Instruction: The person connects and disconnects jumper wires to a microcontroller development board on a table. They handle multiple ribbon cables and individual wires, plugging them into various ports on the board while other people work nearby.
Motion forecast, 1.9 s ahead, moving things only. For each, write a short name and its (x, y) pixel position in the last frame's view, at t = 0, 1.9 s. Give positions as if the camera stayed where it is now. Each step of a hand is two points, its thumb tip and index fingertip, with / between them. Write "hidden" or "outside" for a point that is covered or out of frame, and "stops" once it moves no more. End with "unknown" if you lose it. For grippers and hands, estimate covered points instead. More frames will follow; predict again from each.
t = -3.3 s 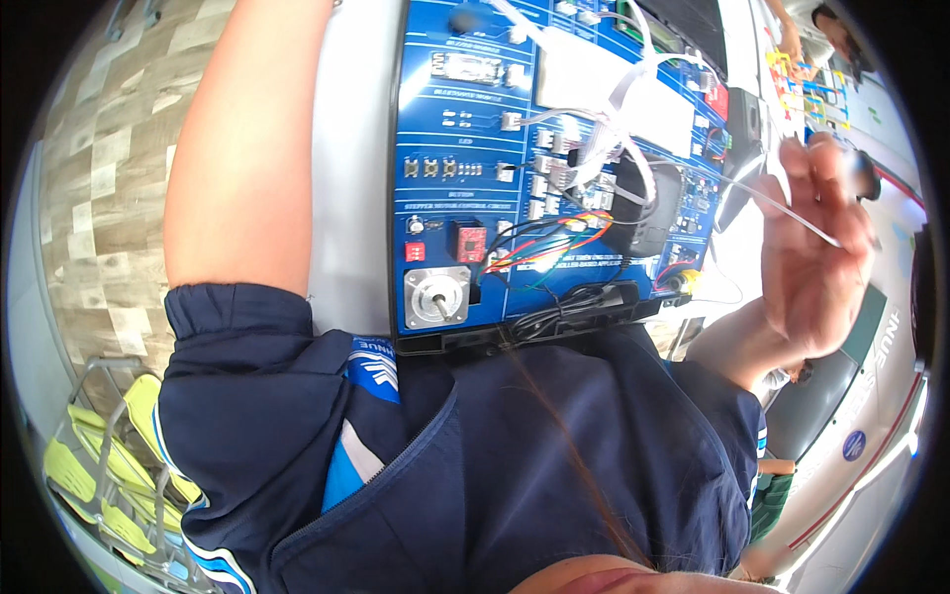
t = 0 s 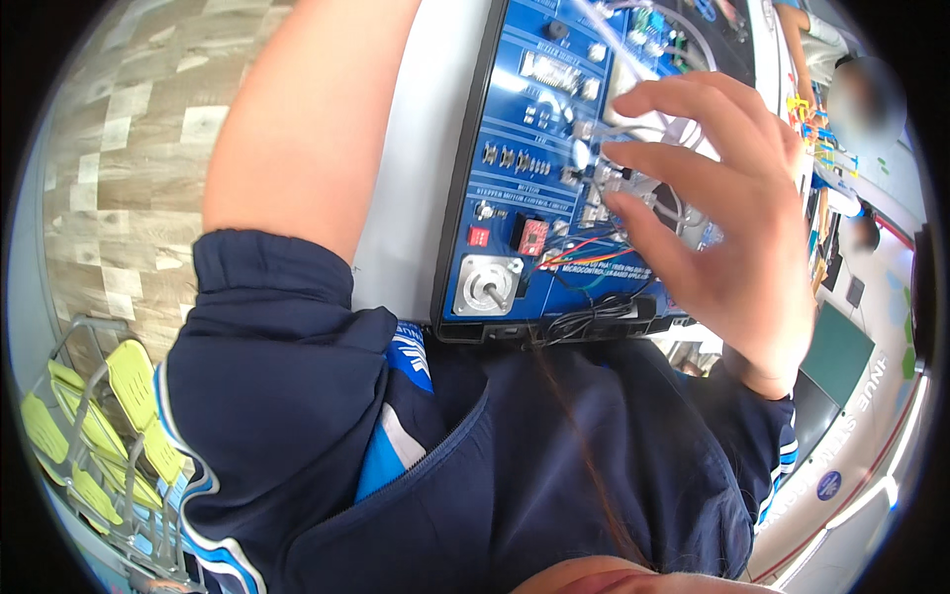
white jumper wire: (597, 166) (583, 230)
right hand: (660, 203)/(650, 165) (823, 74)/(818, 63)

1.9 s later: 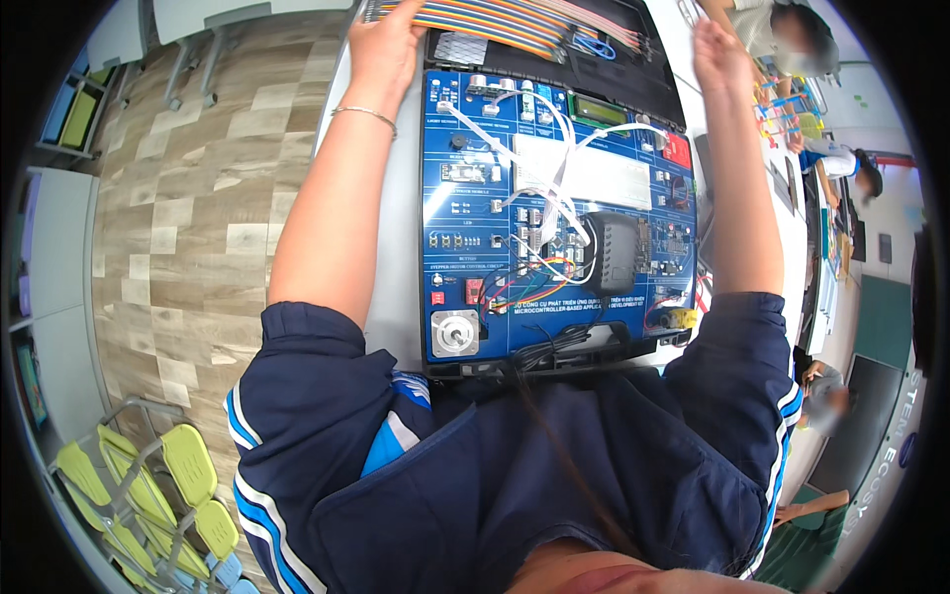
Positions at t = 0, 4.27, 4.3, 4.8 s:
right hand: (724, 31)/(715, 24) (769, 280)/(772, 232) (768, 284)/(772, 235) (752, 265)/(749, 151)

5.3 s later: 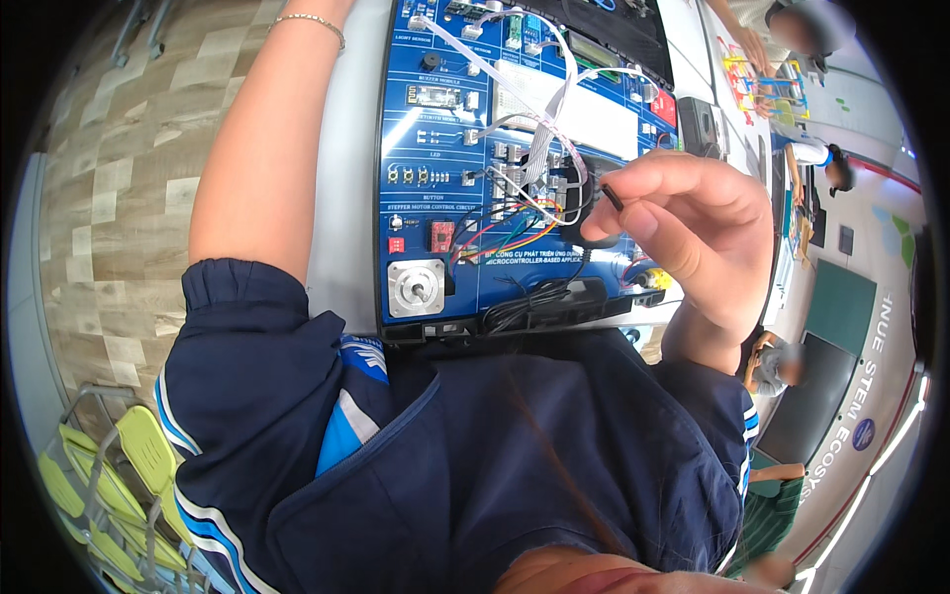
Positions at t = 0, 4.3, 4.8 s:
grey jumper wire: (552, 184) (563, 184) (538, 213)
right hand: (623, 226)/(608, 174) (588, 186)/(574, 155) (577, 227)/(574, 157)

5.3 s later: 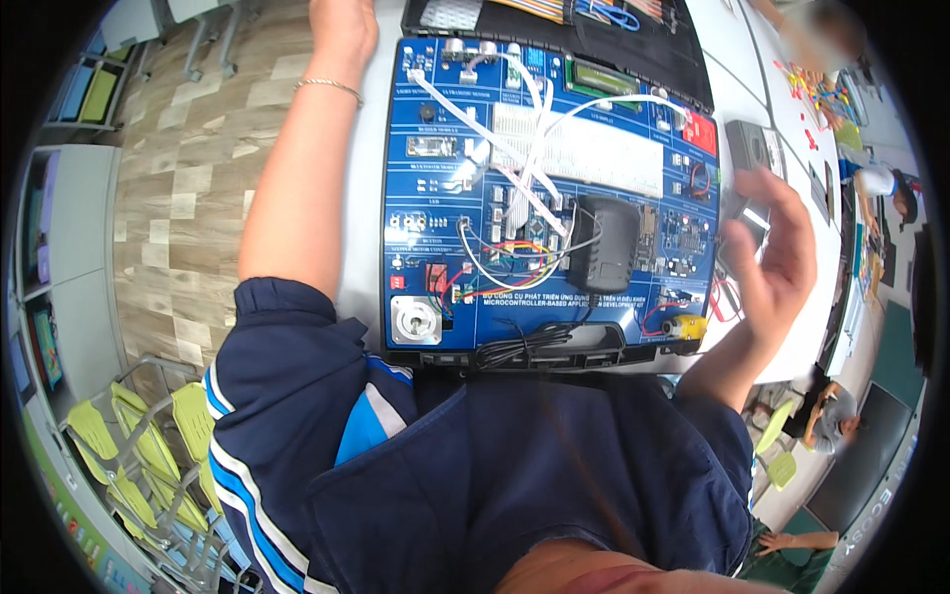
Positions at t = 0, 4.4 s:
left hand: outside (134, 55)/outside
right hand: (723, 225)/(754, 174) (843, 315)/(846, 279)

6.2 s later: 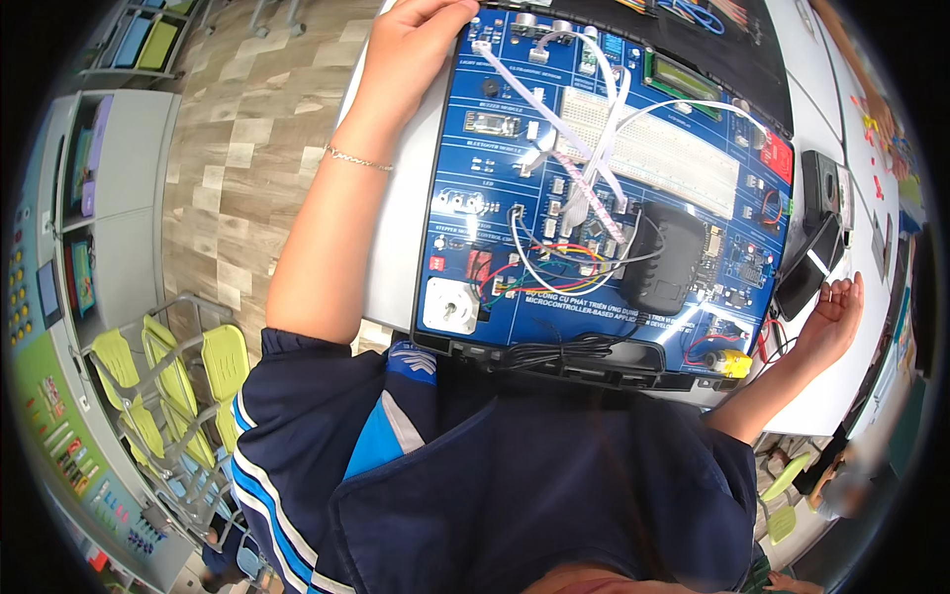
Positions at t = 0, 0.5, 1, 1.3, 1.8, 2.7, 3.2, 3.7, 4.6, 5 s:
left hand: (470, 4)/outside (491, 21)/(497, 13) (486, 13)/(490, 1) (462, 2)/outside (465, 7)/outside (470, 12)/outside (490, 92)/outside (483, 104)/outside (472, 119)/(494, 1) (465, 112)/outside
right hand: (854, 292)/(854, 271) (854, 284)/(853, 265) (848, 280)/(848, 262) (858, 292)/(859, 272) (821, 235)/(821, 213) (809, 234)/(810, 219) (808, 233)/(807, 217) (803, 238)/(803, 222) (801, 253)/(801, 235) (800, 250)/(801, 232)

